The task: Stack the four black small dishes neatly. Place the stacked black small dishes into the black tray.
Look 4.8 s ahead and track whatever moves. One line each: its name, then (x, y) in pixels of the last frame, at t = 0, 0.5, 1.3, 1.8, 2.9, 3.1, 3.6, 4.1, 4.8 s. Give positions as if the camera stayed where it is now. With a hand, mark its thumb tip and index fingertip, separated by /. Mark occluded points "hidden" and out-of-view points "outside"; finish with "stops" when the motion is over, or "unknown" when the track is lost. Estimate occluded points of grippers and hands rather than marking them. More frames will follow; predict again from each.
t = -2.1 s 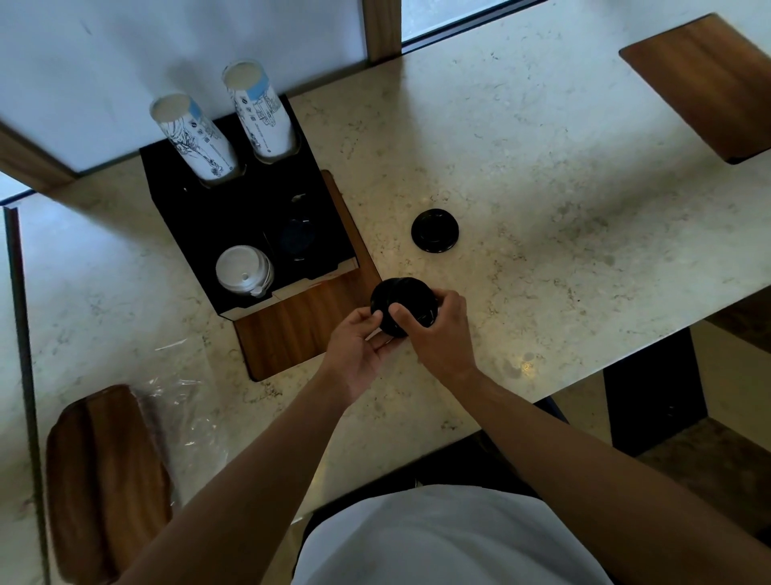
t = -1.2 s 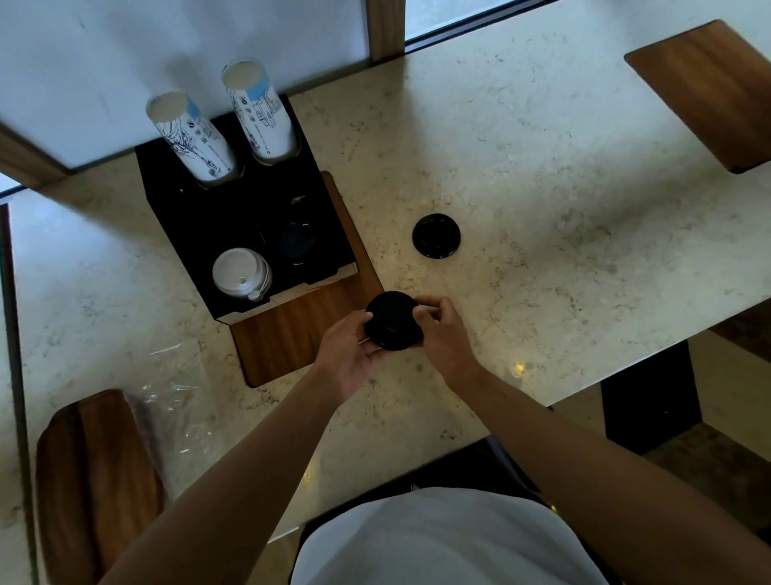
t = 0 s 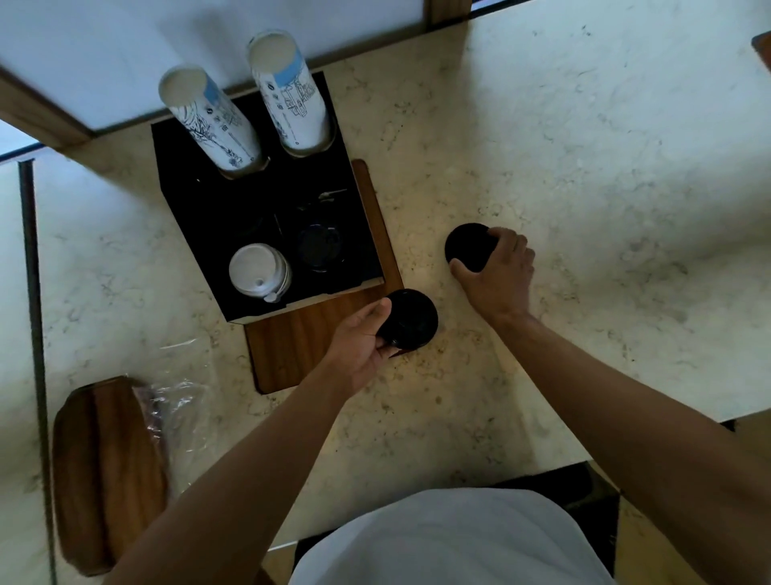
stack of small black dishes: (407, 318) (390, 359) (367, 385) (359, 385) (355, 386) (351, 383) (328, 353) (315, 312) (320, 253)
small black dish: (471, 247) (404, 350) (372, 381) (361, 382) (357, 385) (352, 382) (327, 352) (313, 311) (317, 250)
left hand: (389, 303)/(397, 305) (372, 330)/(391, 333) (347, 364)/(361, 361) (339, 368)/(354, 364) (326, 367)/(346, 366) (317, 365)/(338, 365) (299, 355)/(300, 353) (286, 297)/(291, 289) (287, 258)/(293, 258)
right hand: (452, 267)/(488, 236) (408, 381)/(414, 295) (395, 372)/(385, 361) (386, 379)/(378, 366) (380, 383)/(374, 363) (375, 378)/(372, 362) (345, 339)/(354, 325) (331, 280)/(335, 282) (339, 233)/(339, 232)

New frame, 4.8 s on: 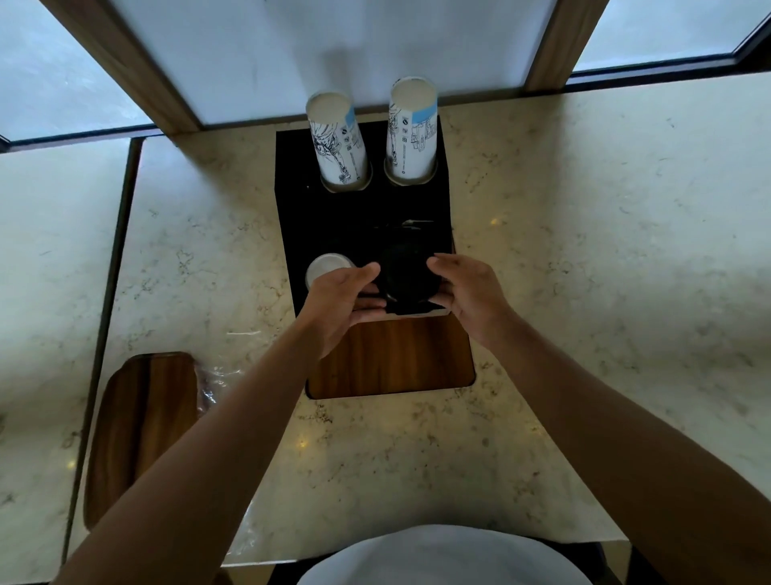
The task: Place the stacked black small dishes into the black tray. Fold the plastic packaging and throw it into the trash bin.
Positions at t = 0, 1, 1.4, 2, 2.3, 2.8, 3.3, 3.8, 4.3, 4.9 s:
stack of small black dishes: (406, 275) (403, 261) stops
small black dish: (406, 273) (403, 257) (403, 256) (407, 260) (405, 262) (406, 263) (402, 268) hidden hidden hidden
clear plastic packaging: (225, 380) (225, 380) (225, 380) (225, 380) (225, 380) (225, 380) (225, 380) (225, 380) (225, 380) (264, 433)
left hand: (376, 274)/(378, 275) (379, 264)/(372, 254) (383, 260)/(381, 271) (386, 271)/(391, 280) (386, 271)/(387, 282) (378, 265)/(377, 263) (330, 318)/(331, 311) (218, 399)/(218, 391) (179, 454)/(184, 442) (213, 443)/(207, 430)
right hand: (430, 261)/(425, 260) (423, 251)/(431, 245) (418, 257)/(424, 257) (426, 261)/(437, 248) (422, 265)/(433, 244) (422, 269)/(432, 258) (415, 328)/(418, 328) (313, 397)/(319, 401) (264, 425)/(275, 444) (262, 438)/(262, 426)

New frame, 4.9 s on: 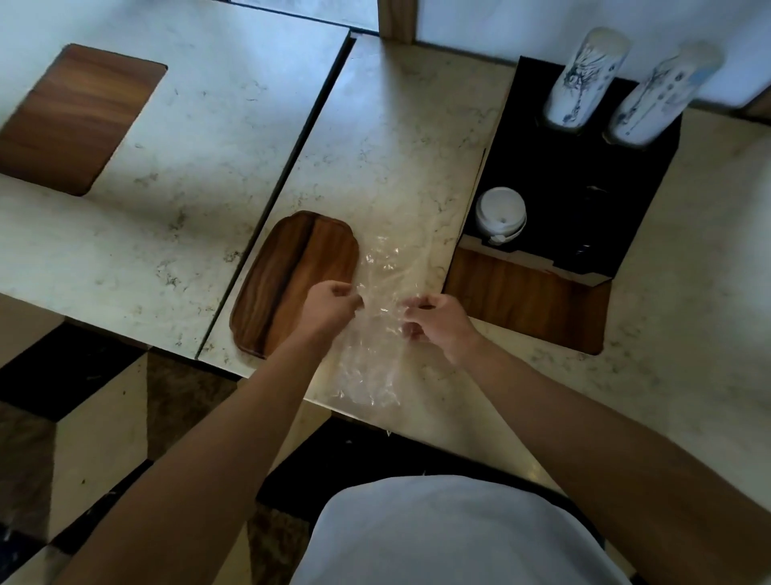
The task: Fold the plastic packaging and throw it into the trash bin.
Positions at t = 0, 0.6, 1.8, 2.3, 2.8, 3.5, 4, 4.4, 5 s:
clear plastic packaging: (377, 323) (487, 293) (539, 298) (526, 338) (522, 319) (519, 323) (516, 328) (516, 333) (515, 337)
left hand: (360, 302)/(352, 292) (448, 283)/(450, 287) (494, 302)/(518, 295) (528, 306)/(523, 301) (489, 308)/(504, 304) (500, 335)/(509, 296) (485, 345)/(506, 304) (489, 326)/(482, 327) (507, 339)/(502, 338)
right hand: (404, 316)/(403, 307) (514, 311)/(511, 302) (580, 315)/(573, 307) (559, 335)/(572, 296) (548, 330)/(559, 313) (545, 344)/(553, 305) (538, 356)/(540, 305) (541, 343)/(546, 338) (529, 328)/(541, 303)

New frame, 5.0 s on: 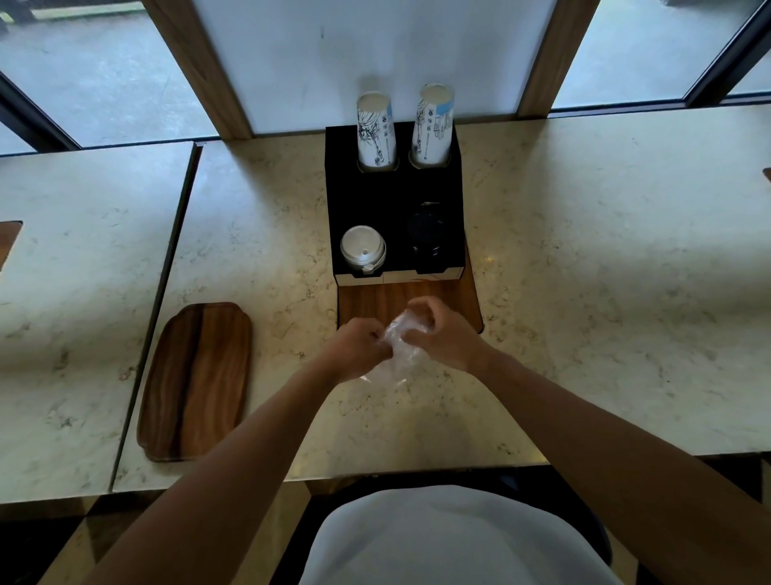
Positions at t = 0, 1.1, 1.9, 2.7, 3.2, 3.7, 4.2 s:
clear plastic packaging: (399, 345) (394, 318) (386, 330) (478, 367) (653, 510) (678, 583) (567, 519)
left hand: (391, 349)/(387, 350) (379, 331)/(394, 310) (381, 332)/(382, 312) (465, 384)/(476, 358) (615, 510)/(635, 482) (653, 566)/(676, 557) (556, 501)/(574, 508)
right hand: (402, 333)/(408, 308) (406, 322)/(398, 303) (395, 330)/(398, 326) (485, 385)/(493, 363) (653, 533)/(671, 505) outside (562, 525)/(577, 523)

